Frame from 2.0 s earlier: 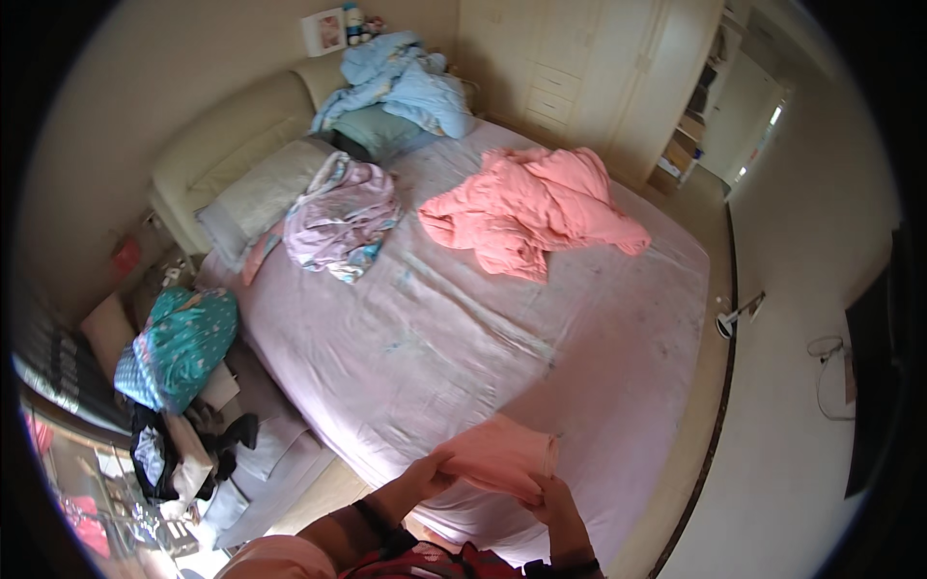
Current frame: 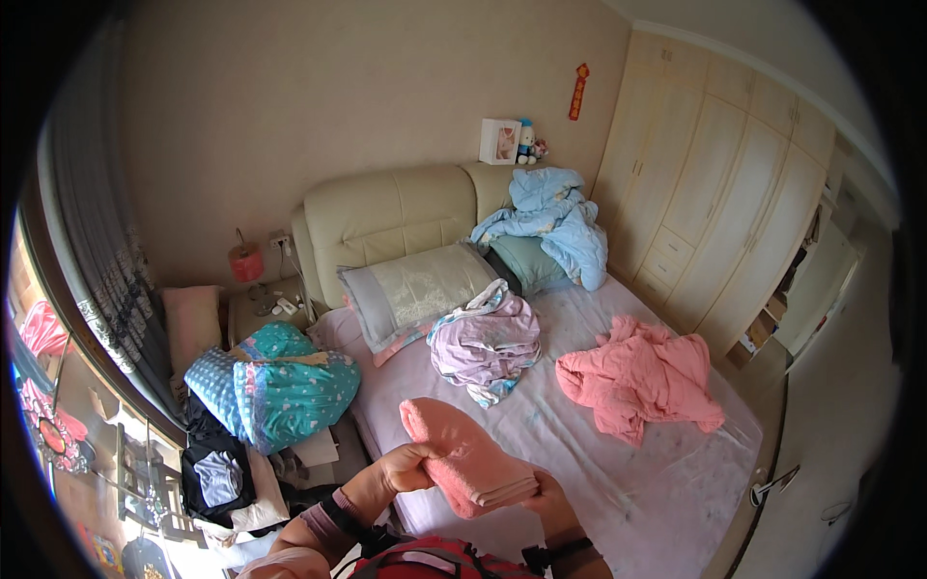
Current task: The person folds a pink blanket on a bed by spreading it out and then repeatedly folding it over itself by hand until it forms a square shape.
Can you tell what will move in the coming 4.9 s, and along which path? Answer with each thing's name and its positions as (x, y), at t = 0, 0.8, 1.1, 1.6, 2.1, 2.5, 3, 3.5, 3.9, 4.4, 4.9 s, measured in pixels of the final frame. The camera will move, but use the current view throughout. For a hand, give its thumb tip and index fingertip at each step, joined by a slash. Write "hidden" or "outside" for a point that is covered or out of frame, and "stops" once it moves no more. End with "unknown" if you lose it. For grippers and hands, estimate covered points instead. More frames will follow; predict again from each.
small folded pink towel: (466, 457) (446, 271) (429, 284) stops
left hand: (443, 455)/(458, 444) (390, 256)/(381, 256) (380, 326)/(381, 328) (419, 394)/(424, 396) (485, 439)/(489, 439) (500, 482)/(504, 483) (512, 460)/(515, 461) (523, 446)/(524, 449) (565, 420)/(561, 423) (600, 420)/(605, 415) (607, 449)/(607, 447)
right hand: (520, 485)/(514, 470) (500, 252)/(500, 252) (463, 341)/(463, 342) (522, 385)/(518, 385) (624, 503)/(623, 496) (638, 560)/(637, 554) (643, 538)/(642, 532) (622, 522)/(621, 518) (616, 542)/(614, 539) (605, 566)/(604, 562) (600, 557)/(599, 553)

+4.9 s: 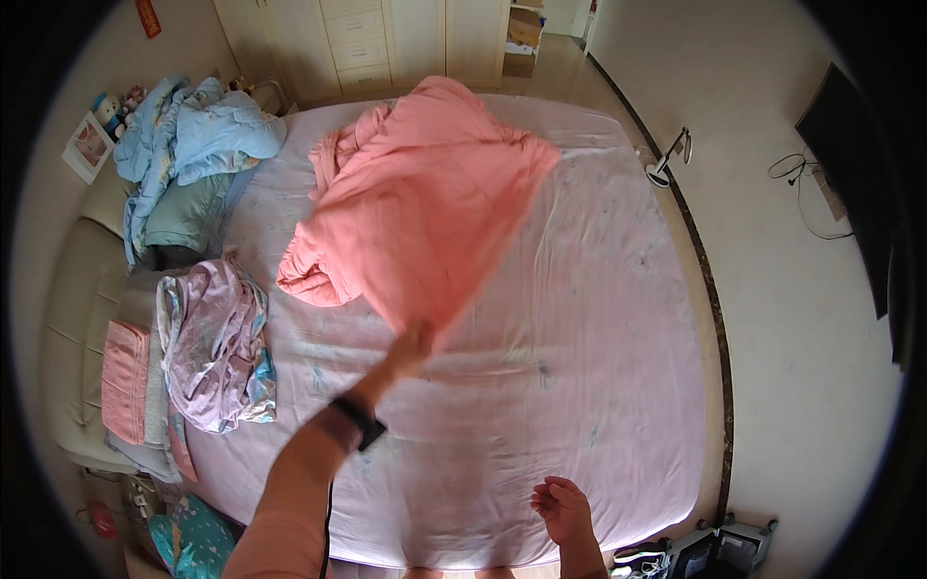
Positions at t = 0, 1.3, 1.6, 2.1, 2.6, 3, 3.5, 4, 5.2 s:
pink quilted blanket: (416, 206) (339, 453) (421, 458) (587, 538) (491, 499) (460, 474) (474, 440) (439, 451) (552, 510)
right hand: (556, 486)/(552, 480) (432, 477)/(422, 459) (617, 416)/(608, 399) unknown

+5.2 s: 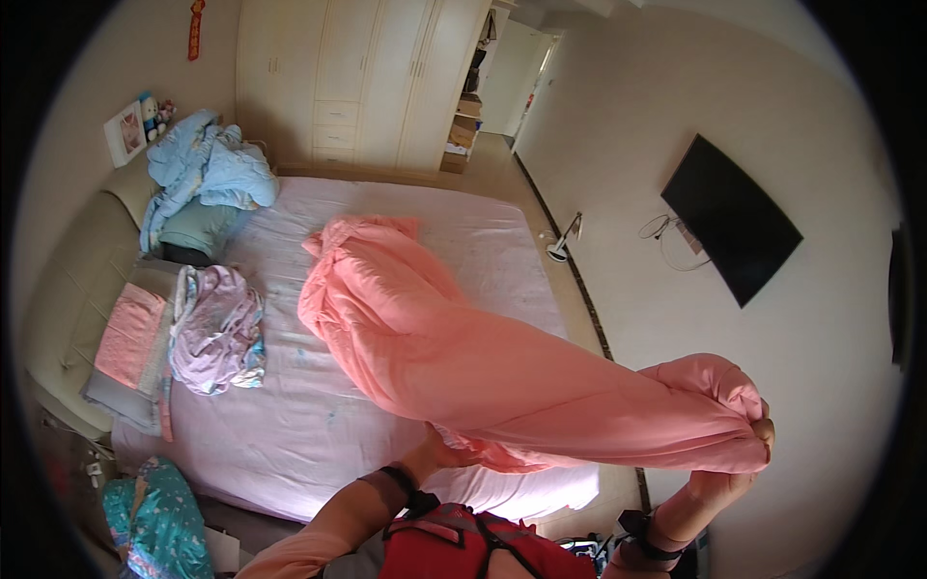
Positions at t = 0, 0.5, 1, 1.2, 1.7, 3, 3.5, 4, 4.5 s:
pink quilted blanket: (456, 362) (476, 367) (347, 330) (337, 364) (349, 367) (390, 336) (426, 302) (461, 339) (451, 376)
left hand: (431, 410)/(480, 438) (390, 371)/(417, 352) (143, 351)/(168, 323) (226, 478)/(220, 473) (258, 439)/(269, 439) (273, 498)/(278, 495) (212, 314)/(230, 304) (239, 456)/(245, 443) (254, 482)/(259, 476)
right hand: (759, 447)/(742, 441) (787, 483)/(785, 464) (585, 419)/(582, 417) (543, 478)/(542, 477) (514, 438)/(508, 443) (540, 487)/(535, 488) (677, 347)/(667, 335) (650, 434)/(648, 427) (648, 477)/(648, 474)

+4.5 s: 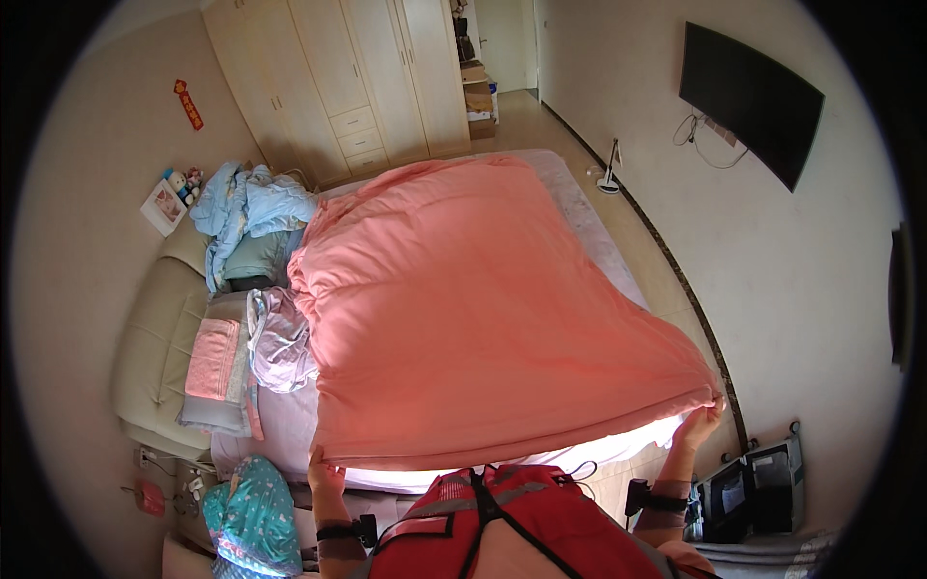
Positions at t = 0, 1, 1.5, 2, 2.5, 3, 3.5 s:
pink quilted blanket: (463, 311) (423, 405) (426, 375) (442, 329) (484, 179) (430, 269) (427, 286)
left hand: (317, 447)/(323, 443) (239, 508)/(240, 497) (303, 505)/(309, 494) (349, 512)/(357, 504) (192, 229)/(209, 201) (325, 400)/(336, 393) (343, 401)/(352, 397)
right hand: (705, 394)/(705, 389) (718, 453)/(732, 433) (709, 439)/(721, 424) (635, 470)/(630, 471) (735, 248)/(724, 237) (641, 404)/(638, 404) (635, 391)/(629, 393)

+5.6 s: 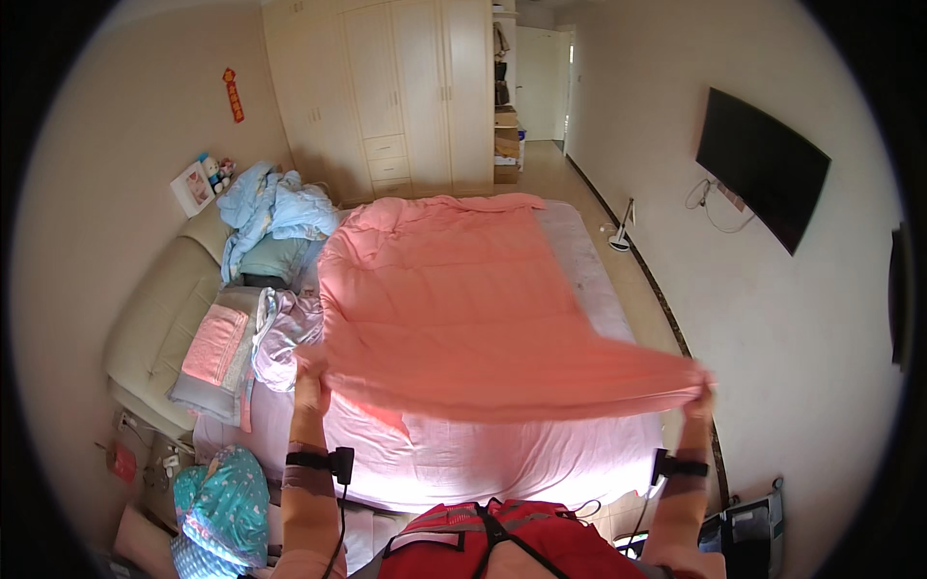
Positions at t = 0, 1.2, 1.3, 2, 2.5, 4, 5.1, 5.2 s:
pink quilted blanket: (456, 304) (448, 328) (438, 324) (459, 336) (458, 336) (415, 305) (430, 355) (437, 351)
left hand: (316, 368)/(309, 354) (325, 436)/(327, 437) (323, 420)/(325, 421) (322, 436)/(324, 435) (346, 437)/(348, 437) (349, 337)/(349, 326) (263, 499)/(276, 492) (303, 502)/(319, 497)
right hand: (696, 386)/(692, 375) (607, 438)/(601, 439) (622, 417)/(615, 417) (651, 438)/(650, 433) (629, 420)/(634, 415) (520, 397)/(515, 379) (678, 445)/(670, 435) (662, 441)/(653, 432)

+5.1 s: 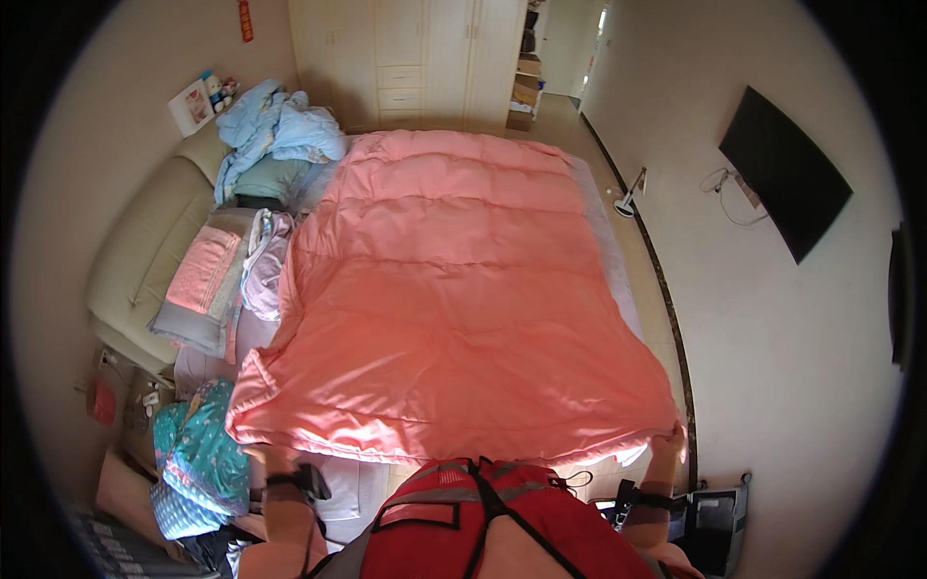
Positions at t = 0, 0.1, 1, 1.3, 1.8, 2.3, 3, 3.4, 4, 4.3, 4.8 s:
pink quilted blanket: (452, 289) (458, 286) (460, 287) (463, 279) (473, 276) (509, 283) (515, 372) (506, 409) (503, 353) (510, 310) (494, 273)
left hand: (258, 436)/(271, 428) (298, 439)/(316, 434) (396, 440)/(406, 435) (322, 422)/(330, 413) (289, 436)/(298, 424) (283, 416)/(295, 406) (265, 490)/(267, 478) (241, 533)/(244, 521) (255, 485)/(261, 476) (259, 420)/(269, 420) (336, 292)/(340, 294)
right hand: (679, 420)/(673, 409) (666, 413)/(658, 402) (737, 343)/(733, 337) (704, 385)/(701, 376) (661, 395)/(658, 392) (702, 385)/(700, 388) (718, 481)/(718, 481) (722, 500)/(720, 496) (682, 468)/(684, 466) (659, 411)/(664, 412) (611, 310)/(609, 311)

